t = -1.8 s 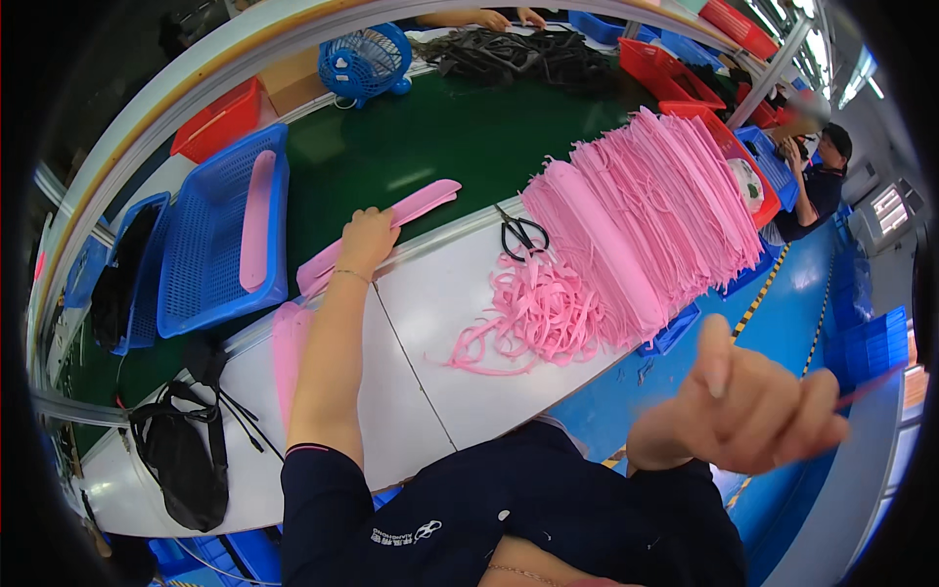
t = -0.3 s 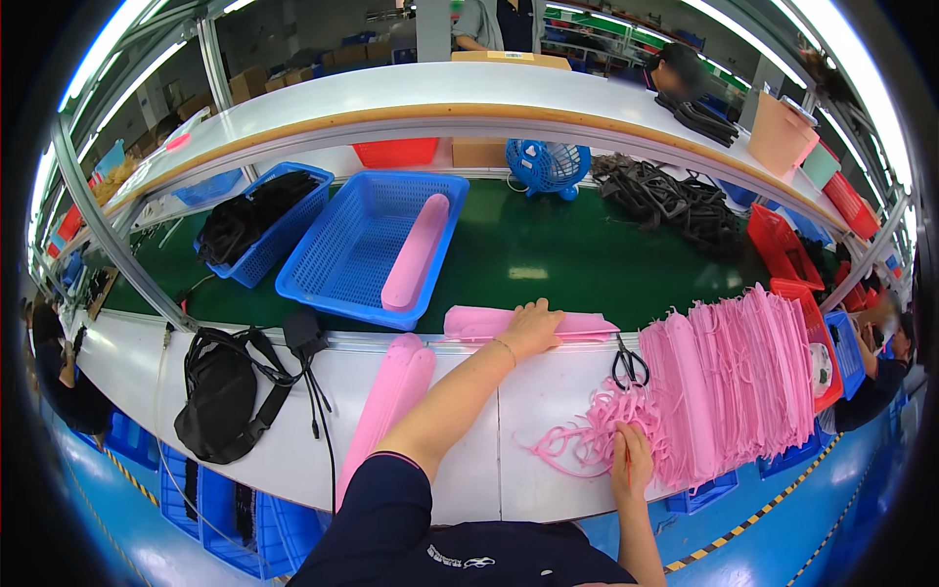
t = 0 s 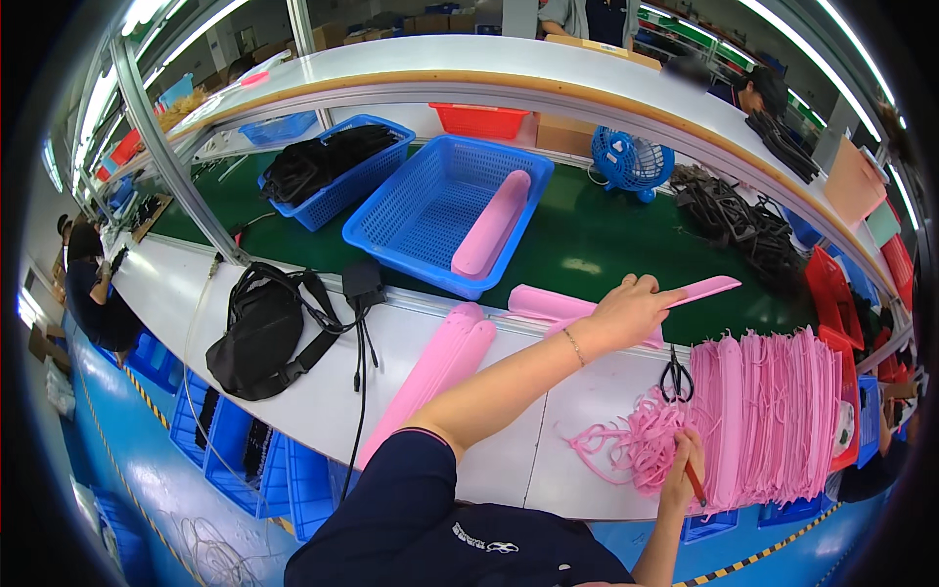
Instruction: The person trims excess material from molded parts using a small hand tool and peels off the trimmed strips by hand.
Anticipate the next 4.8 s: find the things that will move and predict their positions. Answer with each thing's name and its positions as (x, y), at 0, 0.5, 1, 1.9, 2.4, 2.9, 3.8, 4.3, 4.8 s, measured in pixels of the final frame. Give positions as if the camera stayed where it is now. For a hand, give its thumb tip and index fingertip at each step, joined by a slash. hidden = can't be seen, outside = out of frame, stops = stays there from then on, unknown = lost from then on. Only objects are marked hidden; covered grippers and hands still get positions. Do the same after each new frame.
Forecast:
long pink molded plastic part: (648, 304) (671, 439) (722, 438) (612, 331) (575, 309) (567, 295) (552, 275) stops
red trimming knife: (693, 477) (788, 432) (751, 433) (700, 432) (790, 383) (699, 402) (654, 414) stops
left hand: (658, 315)/(676, 296) (681, 450)/(685, 450) (626, 377)/(640, 386) (603, 269)/(619, 260) (577, 247)/(590, 235) (571, 245)/(577, 237) (550, 238)/(556, 232) stops
right hand: (682, 444)/(678, 434) (774, 414)/(761, 415) (816, 455)/(807, 454) (685, 438)/(671, 447) (781, 391)/(767, 389) (688, 419)/(686, 426) (681, 117)/(688, 111) (653, 59)/(652, 65) (674, 79)/(670, 75)

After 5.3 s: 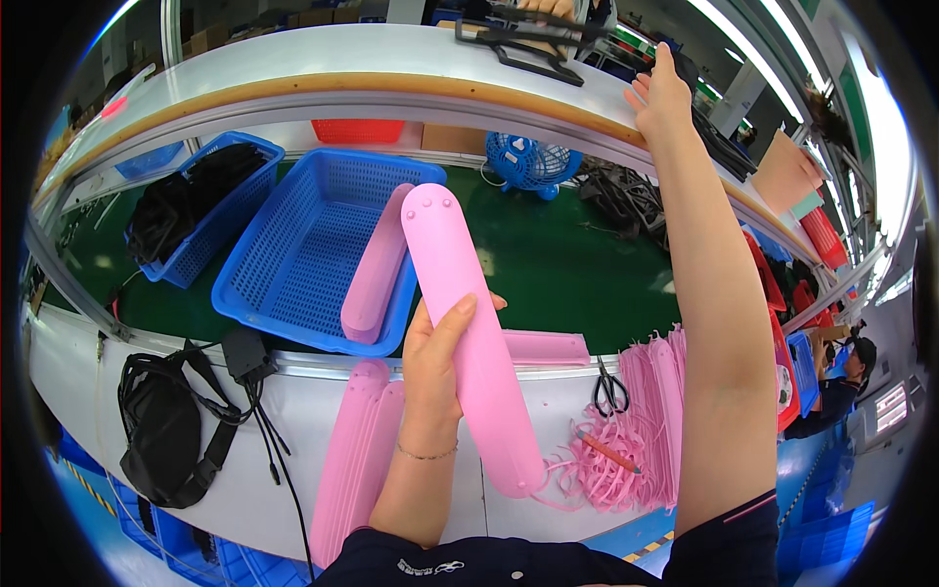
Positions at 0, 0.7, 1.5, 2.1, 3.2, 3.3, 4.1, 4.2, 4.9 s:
long pink molded plastic part: (474, 338) (472, 339) (478, 339) (482, 339) (503, 354) (505, 351) (526, 382) (532, 379) (569, 400)
red trimming knife: (609, 453) (609, 453) (609, 453) (609, 453) hidden hidden hidden (602, 434) (785, 386)
black molded plastic frame: hidden hidden (543, 21) (556, 43) (545, 57) stops
left hand: (468, 296)/(472, 283) (470, 300)/(474, 286) (476, 302)/(482, 285) (480, 303)/(484, 281) (504, 324)/(511, 304) (500, 321)/(509, 301) (542, 337)/(538, 309) (545, 334)/(542, 309) (583, 363)/(590, 357)
right hand: (659, 43)/(647, 67) (598, 83)/(583, 63) (535, 35)/(553, 26) (548, 37)/(549, 33) (649, 437)/(644, 421) (649, 438)/(651, 422) (585, 450)/(593, 439) (591, 446)/(598, 433) (775, 373)/(764, 354)

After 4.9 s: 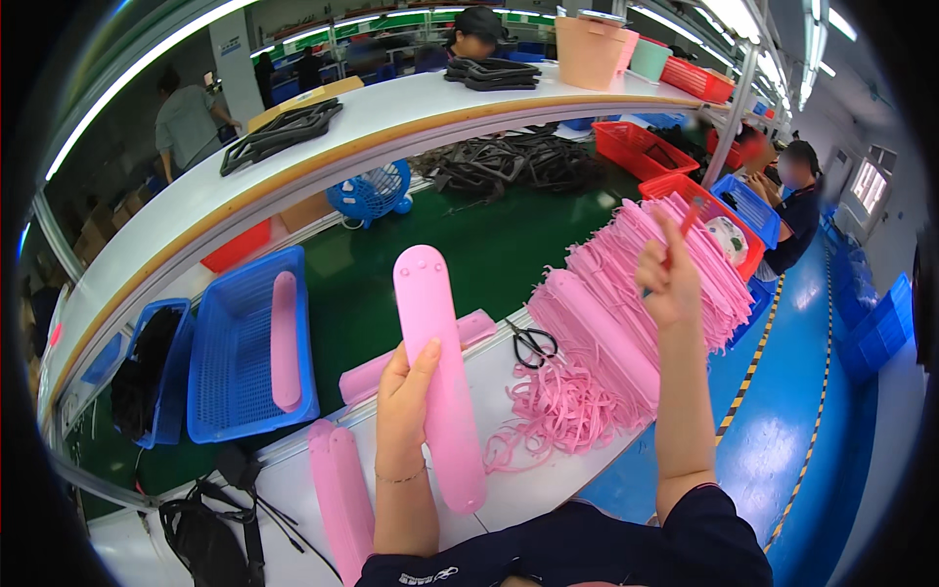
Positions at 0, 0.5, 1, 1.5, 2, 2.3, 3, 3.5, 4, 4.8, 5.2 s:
long pink molded plastic part: (440, 377) (473, 381) (487, 393) (482, 397) (481, 399) (479, 402) (471, 413) (479, 419) (495, 416) stops
red trimming knife: (675, 244) (568, 298) (633, 307) (614, 346) (616, 349) (617, 348) (596, 390) (672, 336) (622, 350) (621, 349) (595, 385)
left hand: (430, 342)/(443, 332) (478, 359)/(490, 347) (499, 375)/(503, 342) (490, 383)/(500, 352) (490, 385)/(499, 349) (489, 387)/(497, 348) (477, 391)/(486, 356) (481, 397)/(507, 359) (519, 393)/(524, 359) (522, 400)/(527, 365) (521, 401)/(523, 365)
right hand: (667, 236)/(646, 226) (528, 322)/(513, 319) (607, 284)/(567, 294) (554, 334)/(554, 316) (556, 332)/(549, 313) (557, 330)/(547, 311) (541, 344)/(527, 329) (640, 270)/(635, 249) (559, 340)/(551, 320) (555, 337)/(548, 319) (543, 340)/(535, 321)

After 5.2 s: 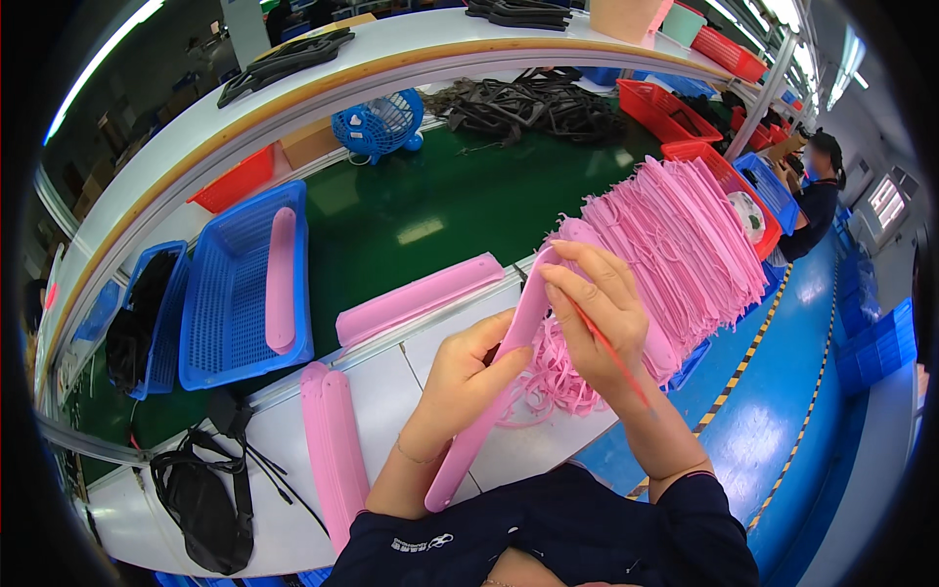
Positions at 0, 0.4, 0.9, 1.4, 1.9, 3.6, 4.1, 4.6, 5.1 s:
long pink molded plastic part: (496, 376) (498, 380) (493, 364) (502, 375) (344, 338) hidden hidden hidden hidden
long pink molded plastic part: (420, 298) (420, 298) (420, 298) (420, 298) (420, 298) (511, 319) (493, 363) (490, 369) (484, 376)
red trimming knife: (606, 345) (622, 353) (657, 299) (628, 290) (606, 338) (671, 253) (623, 306) (622, 307) (607, 344)
left hand: (529, 354)/(534, 315) (530, 356)/(537, 320) (510, 351)/(516, 306) (531, 359)/(536, 320) (324, 272)/(343, 240) (519, 339)/(499, 309) (510, 355)/(498, 295) (508, 363)/(497, 302) (502, 368)/(497, 309)
right hand: (559, 289)/(553, 267) (596, 280)/(581, 257) (581, 283)/(580, 273) (569, 278)/(572, 272) (561, 354)/(555, 350) (647, 231)/(612, 238) (569, 292)/(567, 271) (569, 294)/(567, 275) (564, 296)/(552, 279)

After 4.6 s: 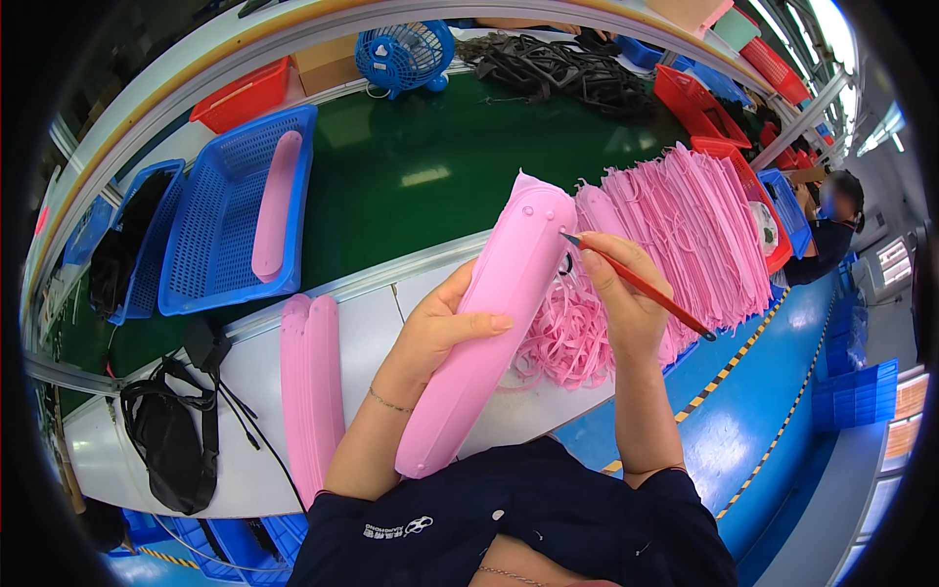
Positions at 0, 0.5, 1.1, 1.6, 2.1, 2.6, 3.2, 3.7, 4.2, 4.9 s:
long pink molded plastic part: (487, 326) (479, 333) (473, 356) (481, 348) (484, 351) (483, 355) (486, 367) (496, 357) (508, 333) (496, 321)
red trimming knife: (640, 285) (618, 320) (607, 366) (655, 298) (631, 288) (635, 292) (622, 357) (630, 263) (652, 266) (658, 299)
left hand: (511, 323)/(506, 255) (503, 327)/(505, 263) (489, 337)/(513, 290) (515, 334)/(519, 281) (523, 338)/(530, 286) (521, 341)/(530, 285) (535, 358)/(545, 304) (535, 338)/(542, 287) (526, 335)/(523, 273) (517, 339)/(507, 262)
right hand: (586, 260)/(588, 239) (581, 262)/(572, 240) (584, 309)/(570, 287) (606, 273)/(600, 254) (575, 261)/(567, 243) (576, 262)/(568, 246) (596, 298)/(583, 274) (612, 212)/(618, 190) (618, 241)/(597, 220) (608, 270)/(592, 246)

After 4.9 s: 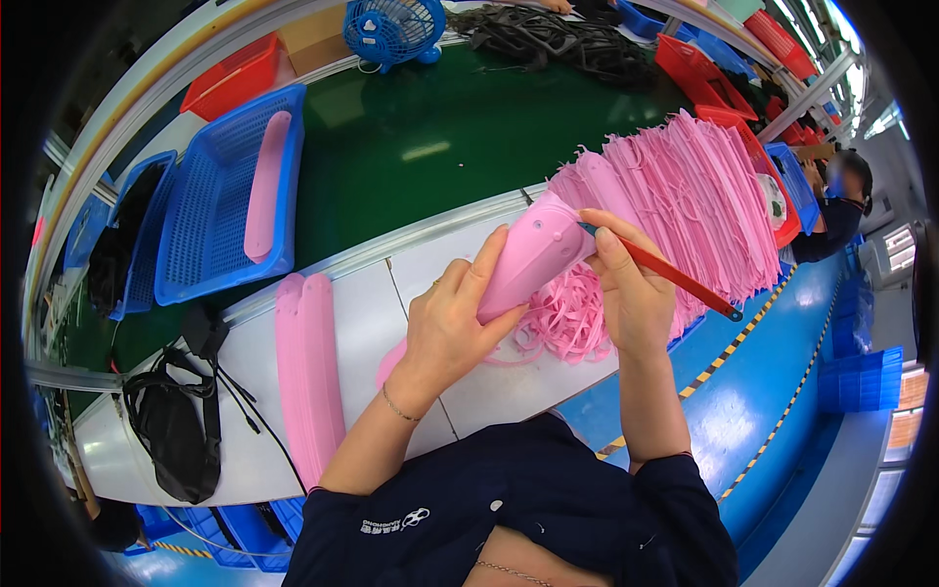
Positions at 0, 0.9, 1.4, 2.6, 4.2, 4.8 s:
long pink molded plastic part: (491, 293) (317, 249) (203, 304) (303, 387) (304, 374) (304, 374)
red trimming knife: (662, 269) (577, 315) (683, 314) (559, 295) (605, 283) (704, 342)
tangled pile of pink trimmings: (566, 313) (566, 313) (566, 313) (566, 313) (556, 318) (587, 304)
thin pink edge strip: hidden (437, 310) (442, 324) (485, 325) hidden hidden
left hand: (514, 312)/(499, 231) (335, 233)/(295, 165) (105, 310)/(114, 252) (335, 358)/(301, 321) (523, 296)/(524, 286) (538, 297)/(548, 279)
right hand: (607, 237)/(590, 212) (538, 313)/(530, 305) (657, 285)/(652, 273) (526, 285)/(501, 278) (589, 289)/(577, 284) (686, 330)/(683, 339)

